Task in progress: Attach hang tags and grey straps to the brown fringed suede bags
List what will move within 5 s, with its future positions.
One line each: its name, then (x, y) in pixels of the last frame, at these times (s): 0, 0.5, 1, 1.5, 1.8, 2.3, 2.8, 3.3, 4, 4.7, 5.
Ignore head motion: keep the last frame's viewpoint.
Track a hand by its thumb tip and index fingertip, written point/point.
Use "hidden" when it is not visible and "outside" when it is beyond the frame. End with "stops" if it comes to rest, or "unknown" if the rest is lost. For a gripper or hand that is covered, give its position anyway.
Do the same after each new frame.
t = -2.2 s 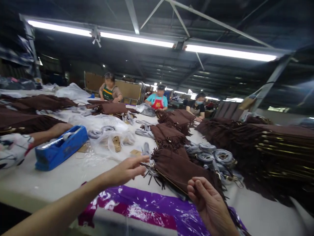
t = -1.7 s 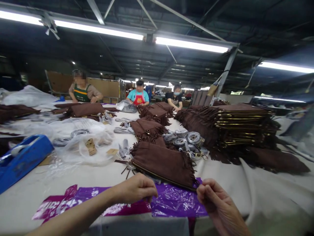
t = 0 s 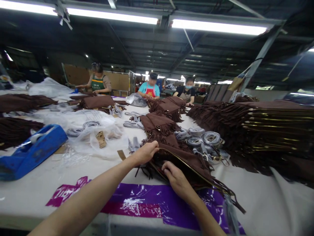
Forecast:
rolled grey strap with clasps: hidden hidden hidden hidden hidden hidden (195, 132) (149, 141) (146, 144) (143, 147) (145, 148)
left hand: (158, 148)/(157, 151) (156, 150)/(163, 151) (156, 163)/(162, 161) (155, 159)/(159, 158) (155, 160)/(159, 160) (156, 155)/(156, 157) (187, 138)/(190, 131) (143, 142)/(148, 143) (151, 144)/(153, 142) (150, 150)/(154, 150) (150, 150)/(154, 147)
right hand: (165, 169)/(164, 173) (162, 163)/(162, 164) (162, 162)/(163, 162) (159, 160)/(159, 162) (156, 158)/(160, 160) (158, 160)/(155, 160) (157, 162)/(152, 163) (156, 164)/(155, 169) (160, 159)/(159, 163) (157, 164)/(158, 169) (157, 163)/(158, 170)

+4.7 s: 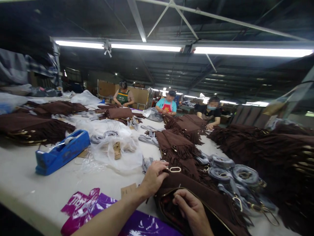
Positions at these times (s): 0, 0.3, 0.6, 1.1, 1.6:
brown fringed suede bag: (204, 203) (206, 205) (203, 204) (204, 206) (212, 209)
left hand: (166, 174)/(170, 175) (167, 173)/(171, 171) (146, 163)/(142, 174) (166, 187)/(171, 183) (171, 178)/(177, 181)

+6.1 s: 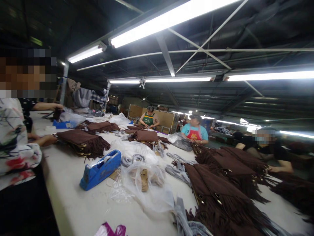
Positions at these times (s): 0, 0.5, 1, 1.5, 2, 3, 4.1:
rolled grey strap with clasps: hidden outside outside outside (192, 232) outside hidden

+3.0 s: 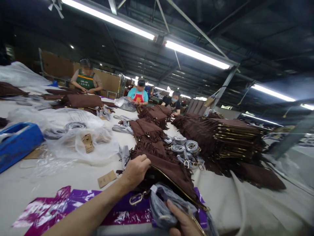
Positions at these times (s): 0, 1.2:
brown fringed suede bag: (167, 176) (161, 170)
left hand: (149, 164)/(148, 168) (152, 178)/(149, 182)

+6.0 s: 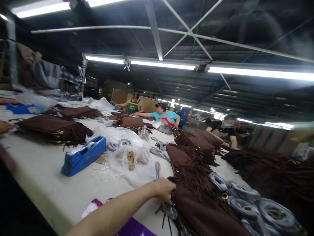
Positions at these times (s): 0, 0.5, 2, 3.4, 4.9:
brown fringed suede bag: (204, 213) (219, 228) (187, 184) stops
left hand: (170, 198)/(174, 197) (170, 204)/(175, 206) (125, 164)/(131, 165) (119, 167)/(125, 163) (120, 167)/(126, 164)

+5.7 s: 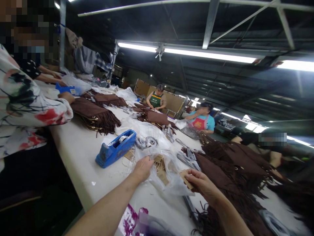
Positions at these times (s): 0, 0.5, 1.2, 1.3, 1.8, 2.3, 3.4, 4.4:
brown fringed suede bag: (235, 220) (235, 220) (235, 220) (235, 220) outside outside outside outside
brown paper hang tag: (187, 178) (234, 215) outside outside outside outside outside outside
left hand: (147, 166)/(152, 166) (202, 187)/(207, 202) outside outside outside outside outside/(210, 233) (195, 227)/(201, 230)
right hand: (183, 175)/(183, 177) (232, 209)/(224, 204) outside outside outside outside outside (213, 231)/outside

